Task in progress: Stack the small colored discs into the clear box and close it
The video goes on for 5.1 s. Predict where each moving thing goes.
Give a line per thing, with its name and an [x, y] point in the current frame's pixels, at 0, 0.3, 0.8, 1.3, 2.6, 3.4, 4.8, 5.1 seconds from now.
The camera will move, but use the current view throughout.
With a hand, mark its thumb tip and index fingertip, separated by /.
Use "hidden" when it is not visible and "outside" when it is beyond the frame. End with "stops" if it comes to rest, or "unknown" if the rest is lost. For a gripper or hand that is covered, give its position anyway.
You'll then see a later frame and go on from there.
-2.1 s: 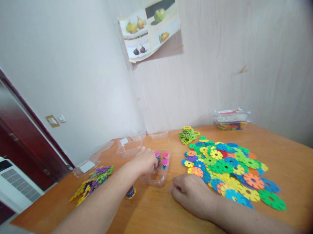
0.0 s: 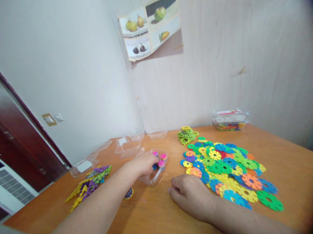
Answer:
dark blue disc: [155, 166] [156, 166] [155, 166] [154, 166] [149, 171] hidden hidden hidden
left hand: [152, 168]/[154, 169] [154, 168]/[156, 168] [154, 169]/[155, 168] [153, 171]/[155, 169] [112, 184]/[114, 190] [116, 184]/[118, 190] [117, 184]/[120, 189] [117, 184]/[120, 188]
right hand: [173, 189]/[180, 198] [174, 189]/[180, 198] [173, 189]/[180, 197] [174, 190]/[181, 197] [172, 192]/[179, 199] [129, 197]/[131, 192] [131, 198]/[131, 189] [130, 198]/[131, 187]

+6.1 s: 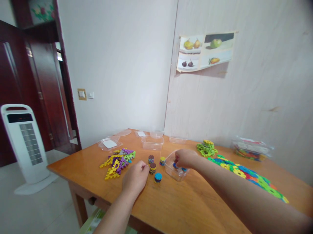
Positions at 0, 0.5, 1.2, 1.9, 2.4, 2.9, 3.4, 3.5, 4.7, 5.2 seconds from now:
light blue disc: [158, 175] [158, 175] [158, 176] [177, 161] [175, 165] [175, 165] [175, 165] [175, 165] hidden hidden
light blue disc: hidden hidden hidden [158, 176] [158, 176] [158, 175] [175, 157] [177, 159] hidden [176, 166]
brown disc: hidden hidden hidden hidden hidden hidden [158, 176] [158, 176] [158, 175] [173, 156]
right hand: [177, 168]/[177, 164] [168, 165]/[166, 163] [160, 179]/[160, 173] [179, 167]/[177, 160] [171, 160]/[171, 159] [161, 180]/[158, 174] [177, 161]/[176, 155] [180, 163]/[178, 157] [160, 178]/[161, 176] [175, 159]/[175, 157]

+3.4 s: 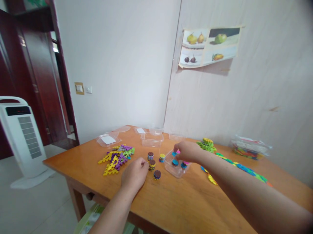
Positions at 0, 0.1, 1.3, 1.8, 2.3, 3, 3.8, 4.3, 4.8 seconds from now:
light blue disc: [174, 154] [176, 156] hidden [175, 163] stops
brown disc: [157, 173] [157, 173] [157, 172] [173, 154] [175, 160] [174, 165] stops
left hand: [146, 163]/[145, 169] [146, 163]/[145, 170] [146, 164]/[145, 170] [146, 164]/[145, 169] [146, 163]/[145, 170] [146, 163]/[145, 169] [146, 162]/[145, 169] [159, 151]/[157, 155] [177, 157]/[177, 161]
right hand: [177, 158]/[175, 153] [180, 160]/[178, 155] [160, 175]/[161, 172] [175, 156]/[175, 154] [177, 163]/[177, 160] [175, 165]/[176, 158] [181, 150]/[182, 155] [198, 186]/[203, 196] [198, 187]/[203, 195]

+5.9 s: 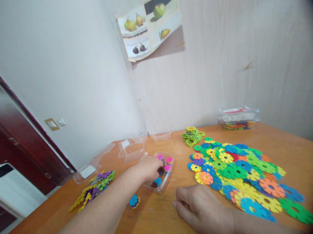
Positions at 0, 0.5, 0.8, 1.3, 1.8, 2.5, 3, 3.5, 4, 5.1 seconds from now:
light blue disc: [158, 181] [158, 181] [158, 181] [158, 181] [158, 181] [158, 181] [158, 181] [158, 181] [159, 180] [157, 169]
brown disc: [154, 185] [154, 185] [154, 185] [154, 185] [154, 185] [154, 185] [161, 171] stops
left hand: [157, 175]/[159, 174] [156, 174]/[159, 174] [154, 190]/[154, 184] [154, 191]/[154, 186] [155, 169]/[154, 171] [156, 166]/[154, 169] [157, 176]/[161, 173] [155, 180]/[157, 176] [159, 187]/[154, 182] [155, 175]/[151, 173]

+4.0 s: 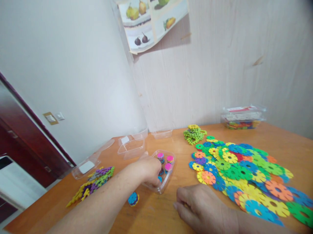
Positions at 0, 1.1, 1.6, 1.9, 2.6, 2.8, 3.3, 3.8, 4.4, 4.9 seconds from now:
light blue disc: hidden [158, 179] [158, 179] [159, 179] [159, 181] [159, 181] [159, 179] [162, 168] [160, 170] [160, 170]
light blue disc: [160, 179] [157, 168] [161, 171] [161, 171] [161, 171] [161, 171] [161, 171] hidden hidden hidden
left hand: [159, 186]/[154, 180] [155, 173]/[151, 171] [156, 176]/[156, 172] [155, 184]/[158, 180] [155, 186]/[156, 182] [155, 183]/[155, 183] [155, 182]/[154, 181] [161, 171]/[155, 170] [147, 157]/[149, 159] [139, 173]/[142, 164]

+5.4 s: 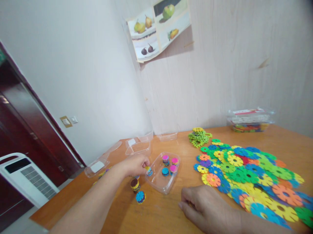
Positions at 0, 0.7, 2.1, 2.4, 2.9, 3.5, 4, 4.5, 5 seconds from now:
yellow disc: [154, 168] [163, 167] [165, 170] [165, 170] [165, 170] hidden hidden hidden hidden
light blue disc: hidden hidden [148, 169] [147, 168] [162, 165] [165, 170] stops
white disc: hidden hidden hidden hidden hidden hidden [148, 169] [147, 168] [159, 161]

